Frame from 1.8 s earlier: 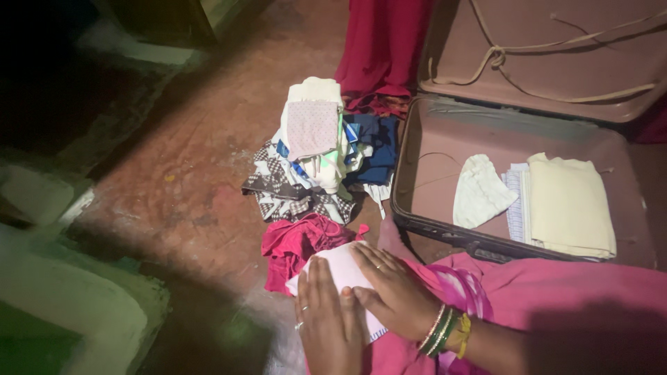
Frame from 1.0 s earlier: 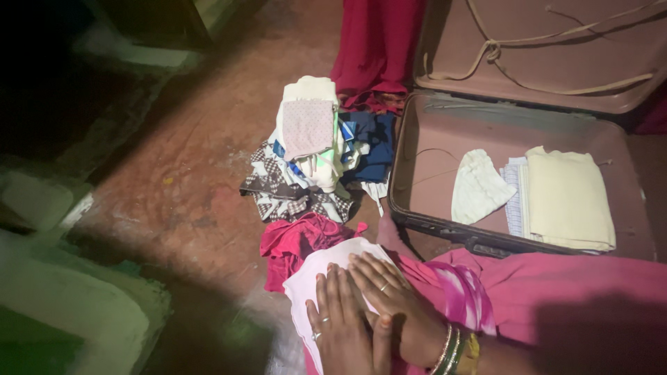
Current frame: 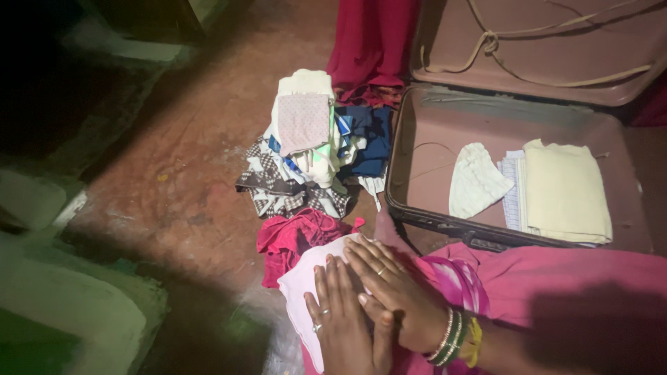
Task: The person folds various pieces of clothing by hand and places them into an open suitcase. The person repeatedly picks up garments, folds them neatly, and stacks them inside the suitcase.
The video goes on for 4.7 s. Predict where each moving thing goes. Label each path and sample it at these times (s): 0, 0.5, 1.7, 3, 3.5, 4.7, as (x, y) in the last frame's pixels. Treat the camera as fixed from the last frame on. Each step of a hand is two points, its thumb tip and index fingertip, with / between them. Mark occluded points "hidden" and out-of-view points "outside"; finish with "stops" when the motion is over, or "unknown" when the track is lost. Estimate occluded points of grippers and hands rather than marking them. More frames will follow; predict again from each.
left hand: (395, 312)/(337, 265) (363, 316)/(310, 284) (327, 279)/(303, 257) (377, 323)/(316, 287) (381, 315)/(327, 269) (366, 288)/(312, 258)
right hand: (361, 297)/(349, 248) (370, 303)/(363, 252) (357, 277)/(346, 239) (378, 298)/(375, 250) (371, 297)/(370, 240) (369, 266)/(363, 229)

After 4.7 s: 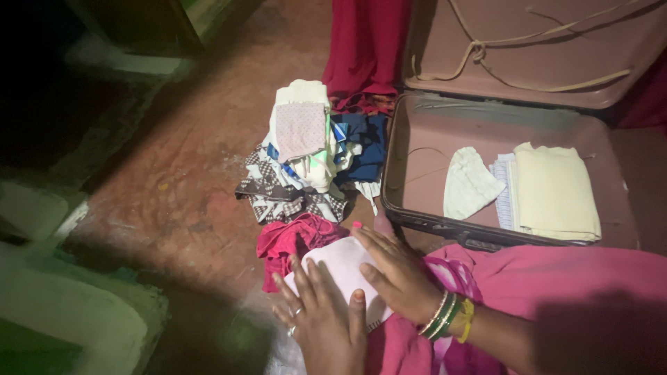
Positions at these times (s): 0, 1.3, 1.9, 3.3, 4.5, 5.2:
left hand: (361, 289)/(308, 261) (374, 290)/(325, 256) (347, 292)/(300, 269) (349, 321)/(300, 290) (372, 327)/(316, 289) (365, 304)/(320, 264)
right hand: (363, 267)/(357, 232) (342, 289)/(335, 248) (358, 284)/(356, 242) (375, 305)/(377, 253) (362, 312)/(359, 259) (351, 299)/(338, 254)

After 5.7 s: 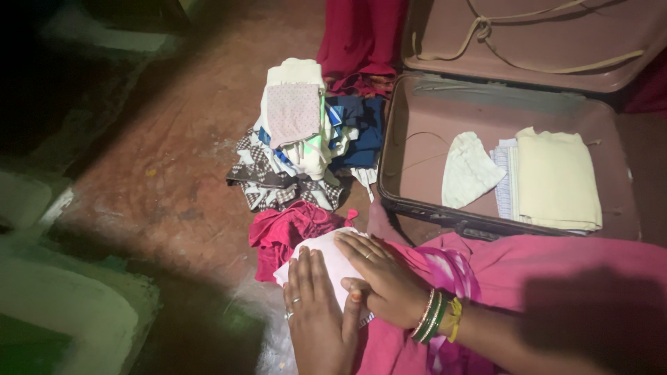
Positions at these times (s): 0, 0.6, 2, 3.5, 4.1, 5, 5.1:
left hand: (358, 289)/(311, 252) (340, 288)/(304, 252) (392, 318)/(333, 271) (373, 324)/(322, 292) (376, 312)/(324, 269) (320, 307)/(273, 287) (320, 306)/(271, 281)
right hand: (347, 282)/(337, 238) (357, 266)/(351, 226) (356, 304)/(346, 251) (381, 325)/(384, 256) (360, 318)/(347, 256) (372, 281)/(371, 238) (373, 275)/(369, 234)

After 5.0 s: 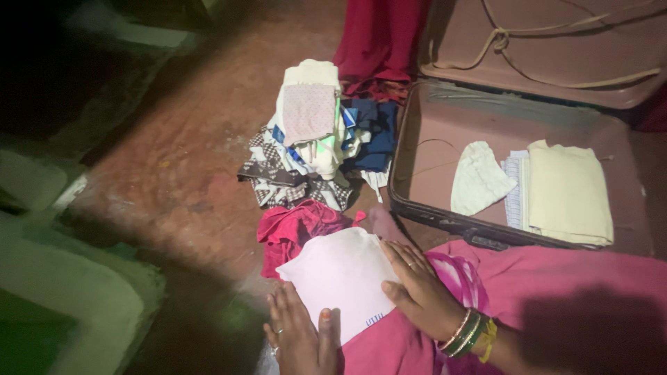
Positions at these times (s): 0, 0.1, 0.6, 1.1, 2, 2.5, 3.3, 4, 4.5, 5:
light pink printed baby garment: (340, 279) (341, 278) (342, 274) (347, 279) (353, 280) (347, 278) (344, 277) (367, 282) (399, 286) (387, 290)
left hand: (331, 307)/(284, 284) (331, 305)/(284, 277) (381, 286)/(335, 243) (336, 286)/(300, 258) (401, 321)/(338, 265) (418, 298)/(370, 250) (400, 286)/(382, 244) (448, 299)/(424, 254) (482, 309)/(463, 261) (454, 320)/(430, 268)
right hand: (384, 284)/(385, 241) (385, 277)/(383, 238) (348, 279)/(344, 235) (368, 271)/(365, 233) (390, 239)/(377, 246) (378, 221)/(369, 226) (363, 222)/(358, 217) (393, 214)/(382, 208) (422, 218)/(408, 209) (405, 215)/(392, 213)

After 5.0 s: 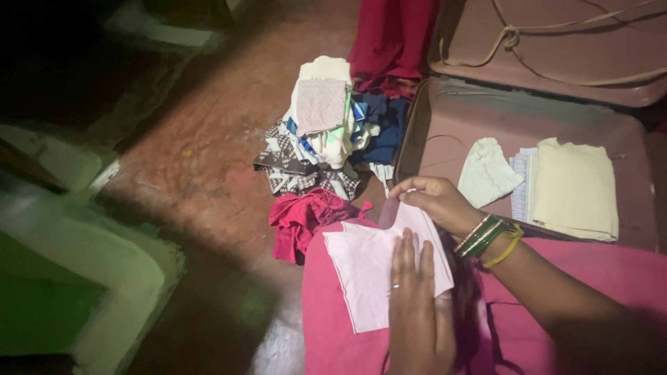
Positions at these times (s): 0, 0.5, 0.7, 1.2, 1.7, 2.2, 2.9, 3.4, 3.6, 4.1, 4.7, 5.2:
light pink printed baby garment: (384, 266) (360, 272) (362, 279) (360, 284) (349, 275) (349, 274) (350, 275) (348, 271) (349, 269) (348, 269) (349, 273) (353, 271)
left hand: (443, 289)/(423, 243) (386, 315)/(357, 272) (377, 317)/(345, 278) (362, 320)/(328, 291) (402, 333)/(389, 298) (416, 330)/(394, 279) (415, 330)/(390, 278) (395, 311)/(368, 270) (394, 313)/(373, 275) (396, 311)/(370, 268) (399, 316)/(380, 278) (401, 323)/(383, 285)
right hand: (404, 198)/(393, 197) (348, 215)/(344, 220) (332, 218)/(330, 226) (324, 235)/(316, 231) (362, 232)/(353, 214) (370, 239)/(367, 231) (362, 235)/(364, 234) (373, 292)/(334, 266) (366, 294)/(327, 265) (351, 259)/(318, 229) (368, 301)/(330, 259) (365, 268)/(326, 241)

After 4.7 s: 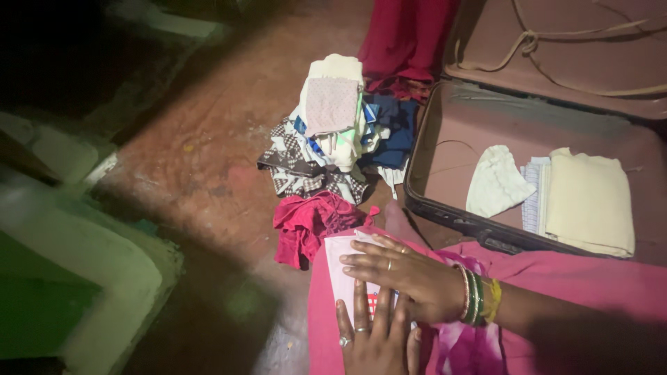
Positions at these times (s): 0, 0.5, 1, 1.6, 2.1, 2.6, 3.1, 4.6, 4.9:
light pink printed baby garment: (367, 283) (371, 281) (370, 278) (369, 282) (369, 280) (372, 281) (376, 284) (388, 273) (403, 262)
left hand: (416, 329)/(398, 289) (417, 336)/(399, 295) (429, 334)/(393, 284) (419, 327)/(393, 289) (411, 323)/(369, 272) (403, 309)/(354, 260) (365, 299)/(327, 262) (361, 283)/(350, 258) (372, 272)/(364, 244)
right hand: (390, 316)/(349, 268) (387, 281)/(344, 249) (410, 280)/(374, 226) (391, 289)/(356, 252) (411, 276)/(371, 227) (382, 277)/(363, 226) (412, 260)/(410, 226) (417, 284)/(394, 233) (434, 269)/(413, 219)

